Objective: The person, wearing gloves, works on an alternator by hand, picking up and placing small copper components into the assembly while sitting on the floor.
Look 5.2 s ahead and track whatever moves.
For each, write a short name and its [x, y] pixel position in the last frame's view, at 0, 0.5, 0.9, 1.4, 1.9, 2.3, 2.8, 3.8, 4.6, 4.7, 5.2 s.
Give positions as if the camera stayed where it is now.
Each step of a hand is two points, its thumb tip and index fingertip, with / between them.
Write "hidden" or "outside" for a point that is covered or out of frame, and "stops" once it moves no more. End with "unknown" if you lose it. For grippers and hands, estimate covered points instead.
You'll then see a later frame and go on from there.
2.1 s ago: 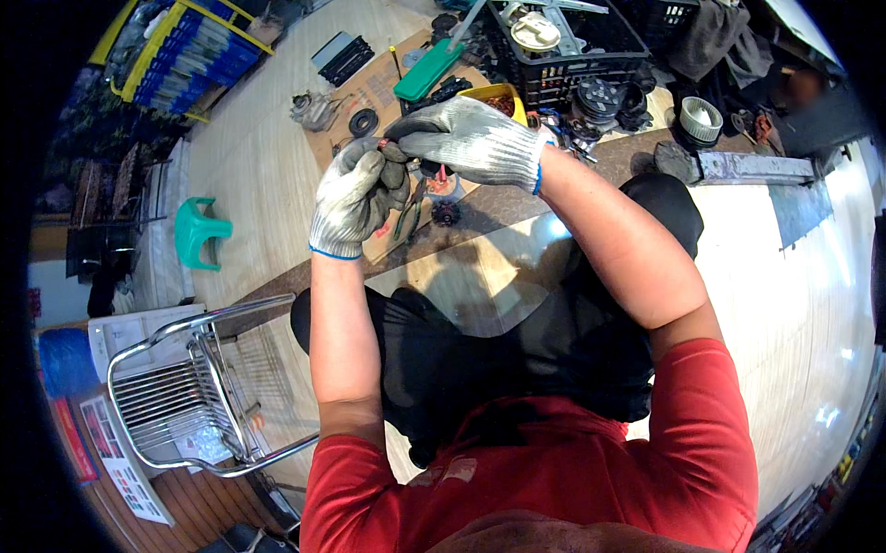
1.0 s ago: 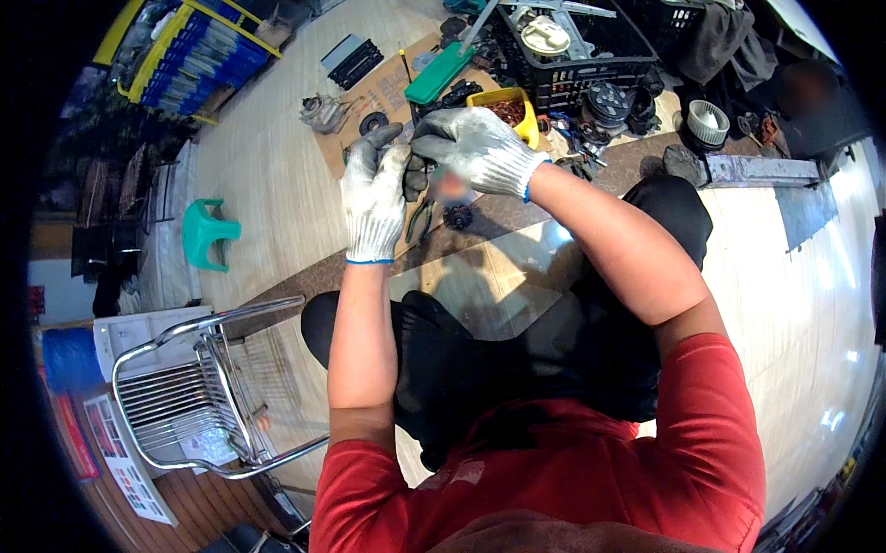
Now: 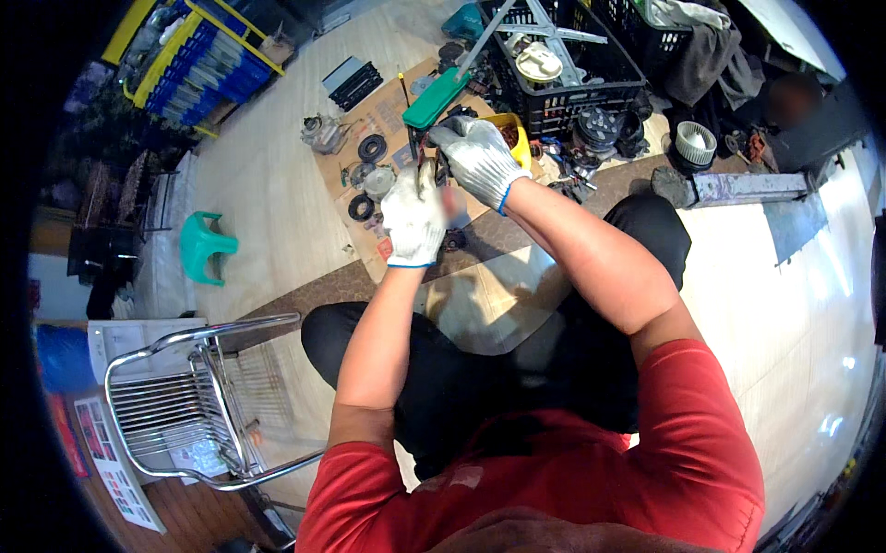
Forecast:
copper wire bundle: [422, 149] [438, 174] [440, 168] [445, 168] [448, 167] [439, 159] [447, 172] [445, 168] [444, 158] [445, 161] [453, 162]
left hand: [429, 167]/[426, 171] [432, 174]/[442, 182] [438, 170]/[448, 187] [443, 173]/[457, 185] [454, 179]/[448, 185] [431, 180]/[446, 177] [457, 188]/[451, 195] [453, 187]/[449, 189] [452, 185]/[458, 196] [456, 186]/[456, 198] [464, 185]/[463, 199]
right hand: [439, 147]/[439, 143] [427, 154]/[416, 157] [431, 154]/[428, 161] [432, 154]/[437, 168] [435, 143]/[443, 159] [446, 147]/[434, 144] [435, 150]/[438, 160] [432, 147]/[433, 156] [441, 128]/[442, 150] [436, 133]/[437, 148] [440, 135]/[445, 145]

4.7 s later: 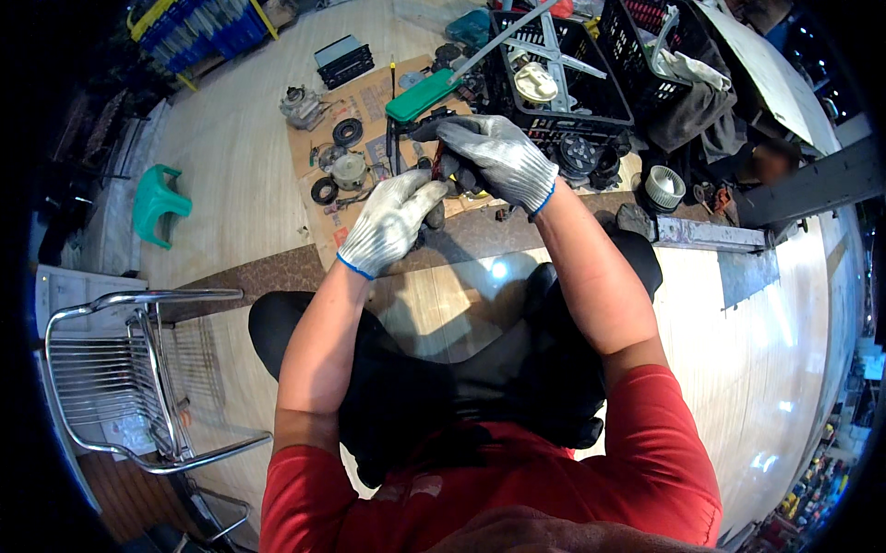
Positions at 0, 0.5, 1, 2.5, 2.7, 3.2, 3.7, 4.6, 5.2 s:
copper wire bundle: [438, 159] [445, 161] [444, 171] [442, 165] [443, 166] [437, 158] [442, 150] [426, 155] [381, 131]
left hand: [444, 187]/[438, 199] [451, 187]/[443, 200] [434, 179]/[447, 188] [435, 174]/[452, 185] [446, 181]/[446, 194] [439, 175]/[433, 187] [442, 176]/[441, 190] [421, 157]/[434, 164] [391, 151]/[403, 140]
right hand: [440, 128]/[433, 144] [440, 131]/[440, 143] [445, 123]/[445, 140] [443, 123]/[440, 140] [435, 127]/[438, 149] [439, 128]/[442, 150] [457, 113]/[436, 129] [455, 120]/[447, 140] [405, 182]/[406, 186]

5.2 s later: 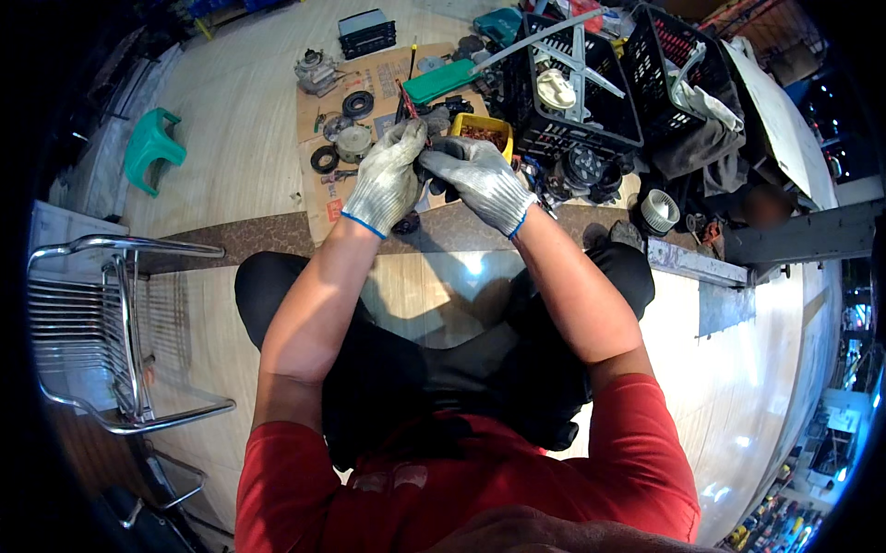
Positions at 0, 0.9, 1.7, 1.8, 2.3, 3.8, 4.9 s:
copper wire bundle: [408, 105] [421, 114] [438, 152] [440, 151] [439, 147] [426, 144] [445, 150]
left hand: [415, 127]/[427, 119] [416, 126]/[423, 119] [417, 170]/[423, 151] [425, 164]/[423, 156] [431, 154]/[423, 152] [425, 151]/[420, 159] [437, 155]/[425, 157]
right hand: [425, 159]/[423, 164] [440, 149]/[441, 159] [463, 157]/[471, 148] [463, 156]/[471, 147] [453, 163]/[458, 155] [475, 163]/[472, 121] [458, 159]/[456, 134]

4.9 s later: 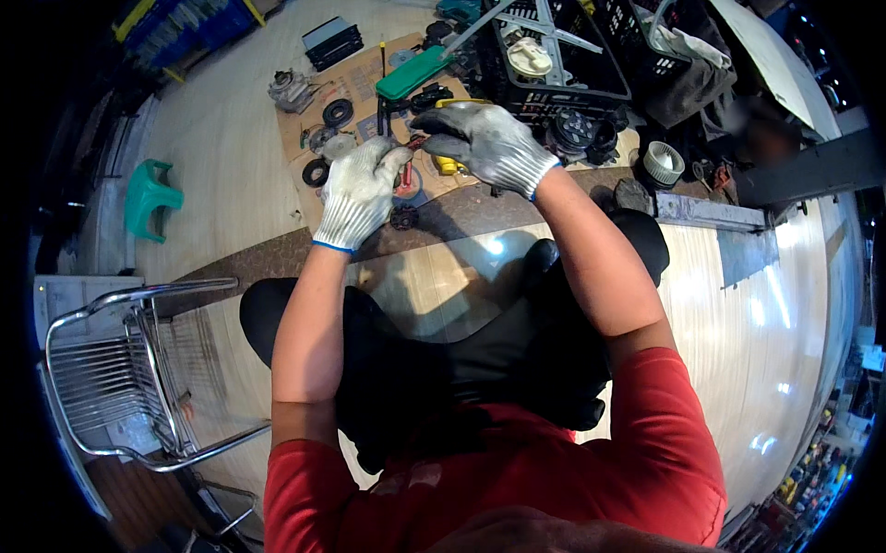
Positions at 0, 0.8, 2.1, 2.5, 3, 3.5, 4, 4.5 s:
copper wire bundle: [415, 142] [412, 147] [400, 131] [391, 131] [406, 149] [407, 134] [392, 122] [411, 146]
left hand: [407, 150]/[398, 154] [406, 156]/[397, 146] [383, 141]/[382, 151] [377, 137]/[383, 153] [397, 162]/[382, 168] [386, 138]/[394, 150] [375, 137]/[385, 142] [398, 150]/[402, 161]
right hand: [429, 149]/[424, 124] [442, 146]/[431, 137] [422, 155]/[416, 155] [412, 152]/[410, 154] [424, 158]/[433, 143] [414, 161]/[408, 154] [431, 136]/[421, 108] [425, 145]/[425, 131]

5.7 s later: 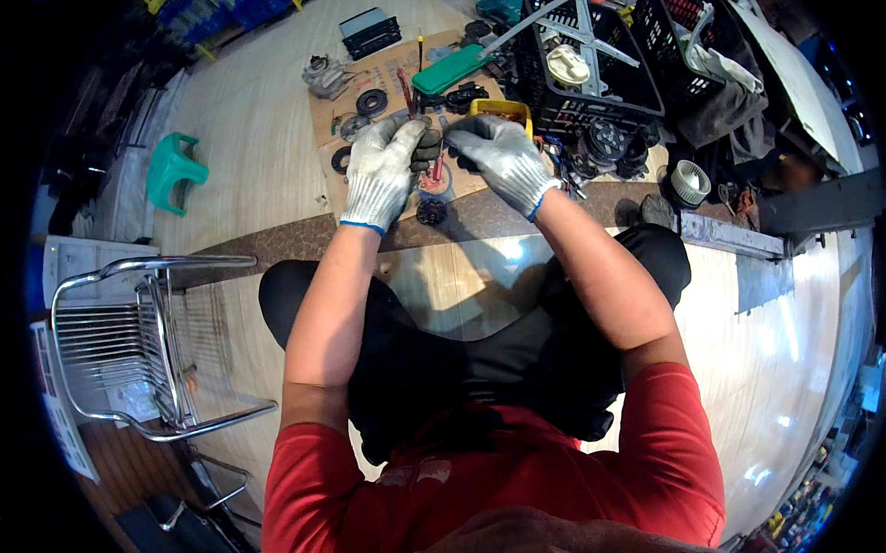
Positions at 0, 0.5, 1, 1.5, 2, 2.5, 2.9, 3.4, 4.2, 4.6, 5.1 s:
copper wire bundle: [408, 100] [431, 109] [450, 114] [451, 139] [448, 128] [428, 109] [453, 160] [443, 121] [452, 167] [469, 170] [411, 103]
left hand: [421, 123]/[423, 128] [440, 137]/[444, 130] [431, 141]/[422, 144] [448, 173]/[443, 167] [435, 150]/[428, 145] [412, 134]/[402, 142] [437, 176]/[435, 171] [425, 143]/[422, 141] [425, 175]/[427, 168] [447, 180]/[443, 170] [398, 137]/[395, 138]
right hand: [450, 137]/[451, 130] [473, 111]/[458, 114] [463, 133]/[463, 119] [461, 133]/[468, 118] [485, 100]/[476, 106] [441, 150]/[445, 137] [467, 121]/[474, 113] [475, 111]/[465, 118] [455, 127]/[468, 116] [469, 121]/[464, 127] [453, 130]/[457, 122]

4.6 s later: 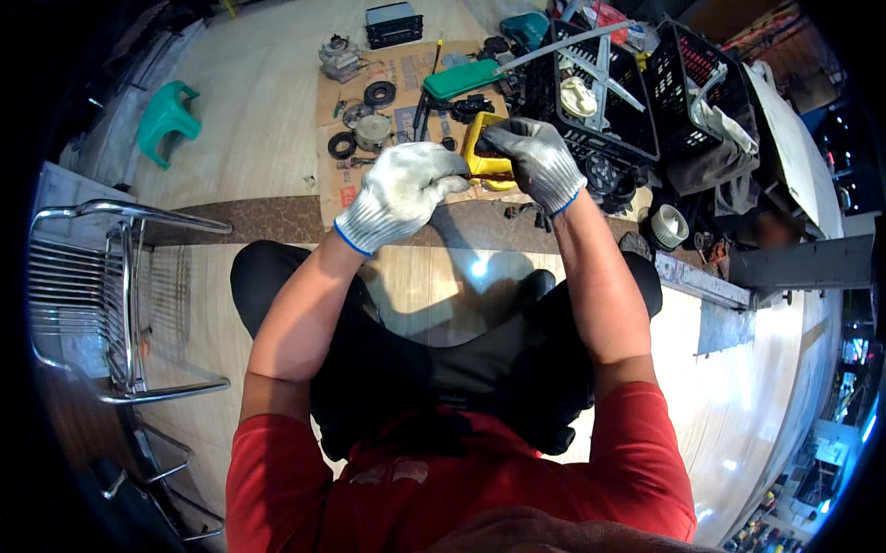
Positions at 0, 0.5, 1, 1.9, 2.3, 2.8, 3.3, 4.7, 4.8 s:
copper wire bundle: [485, 176] [438, 100] [463, 160] [437, 102] [456, 137] [481, 187] [432, 106] [469, 164] [474, 170]
left hand: [462, 180]/[458, 171] [419, 131]/[413, 131] [432, 169]/[431, 164] [416, 131]/[409, 132] [429, 160]/[423, 160] [452, 191]/[452, 179] [412, 132]/[406, 133] [466, 170]/[465, 178] [466, 176]/[460, 185]
right hand: [489, 131]/[481, 135] [477, 135]/[480, 129] [481, 137]/[489, 130] [477, 133]/[478, 126] [469, 143]/[475, 134] [487, 133]/[484, 137] [482, 127]/[481, 128] [477, 139]/[473, 127] [475, 146]/[471, 134]

